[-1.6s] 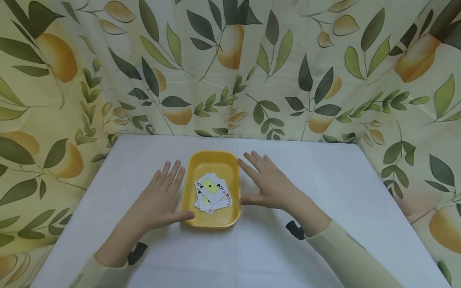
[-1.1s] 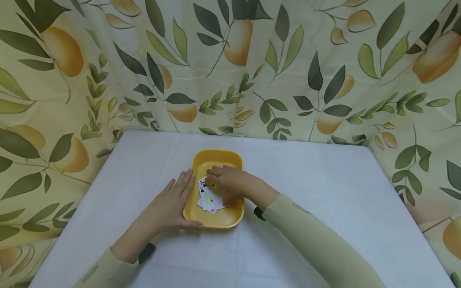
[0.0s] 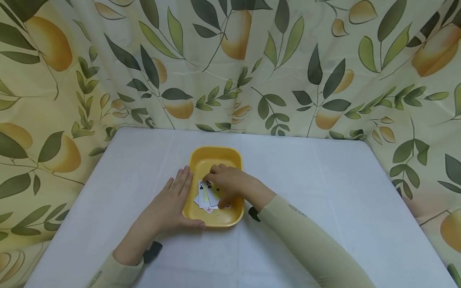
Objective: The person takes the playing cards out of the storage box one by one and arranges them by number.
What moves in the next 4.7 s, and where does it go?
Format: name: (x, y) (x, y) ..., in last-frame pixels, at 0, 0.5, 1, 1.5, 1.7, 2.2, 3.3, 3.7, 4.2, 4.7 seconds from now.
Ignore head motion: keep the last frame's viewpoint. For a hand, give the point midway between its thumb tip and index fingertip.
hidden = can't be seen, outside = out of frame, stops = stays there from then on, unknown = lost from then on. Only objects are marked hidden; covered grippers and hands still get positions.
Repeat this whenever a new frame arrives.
ace of clubs playing card: (215, 192) (215, 192) (219, 181) (237, 167) (242, 164) (255, 155) stops
right hand: (219, 194) (217, 192) (222, 180) (238, 167) (243, 165) (257, 154) (256, 152) (252, 150) (231, 171) (223, 187)

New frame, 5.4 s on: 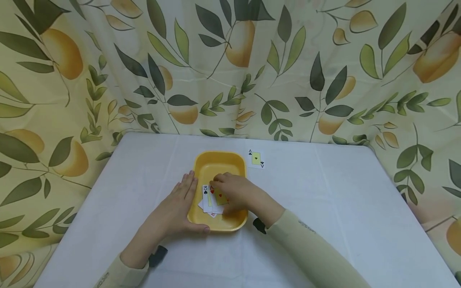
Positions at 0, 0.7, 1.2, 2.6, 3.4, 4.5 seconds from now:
ace of hearts playing card: (220, 195) (221, 196) (223, 193) (268, 163) (278, 160) hidden
right hand: (225, 198) (224, 201) (224, 195) (272, 162) (282, 160) (260, 163)

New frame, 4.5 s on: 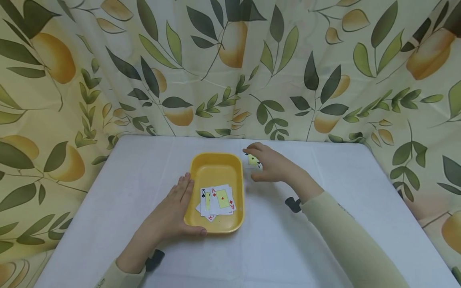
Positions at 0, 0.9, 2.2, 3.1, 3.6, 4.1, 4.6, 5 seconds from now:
ace of diamonds playing card: (223, 198) (223, 198) (220, 199) (246, 169) (272, 163) (290, 161) (294, 161) (296, 162)
right hand: (256, 163) (227, 198) (223, 200) (250, 169) (277, 163) (295, 160) (299, 162) (300, 163)

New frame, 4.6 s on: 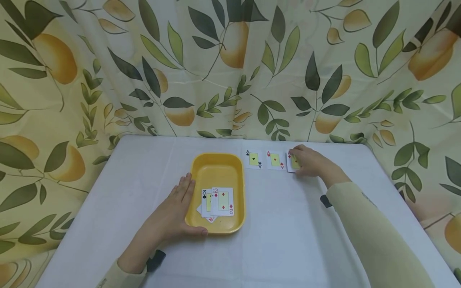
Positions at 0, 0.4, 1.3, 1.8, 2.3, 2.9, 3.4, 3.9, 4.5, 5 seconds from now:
right hand: (300, 162) (301, 164) (257, 170) (233, 192) (228, 203) (227, 206) (224, 206) (222, 204) (222, 200) (218, 202)

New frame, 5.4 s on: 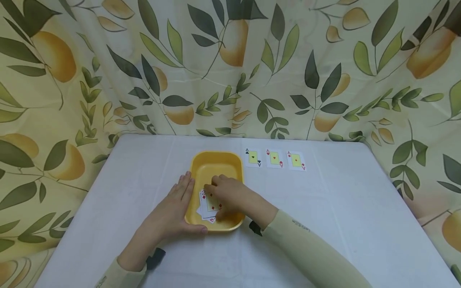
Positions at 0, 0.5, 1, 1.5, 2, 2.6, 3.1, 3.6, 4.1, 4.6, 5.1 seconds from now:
two of diamonds playing card: (212, 202) (217, 197) (221, 188) (237, 178) (253, 176) (259, 178) (254, 180) stops
right hand: (218, 204) (222, 198) (225, 190) (241, 179) (258, 177) (265, 180) (259, 181) (259, 177) (239, 180) (222, 201) (221, 206)

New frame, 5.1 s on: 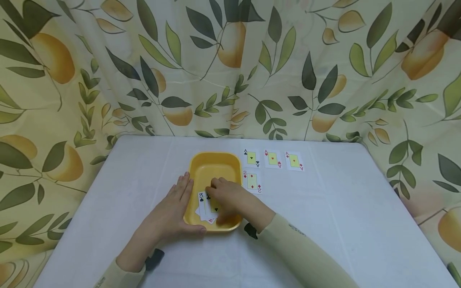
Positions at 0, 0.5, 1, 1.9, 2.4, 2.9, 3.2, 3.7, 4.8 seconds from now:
two of clubs playing card: (215, 203) (215, 205) (216, 199) (245, 183) (260, 182) (273, 182) stops
right hand: (220, 207) (219, 208) (219, 199) (249, 184) (265, 182) (276, 182) (278, 182) (279, 183) (230, 198)

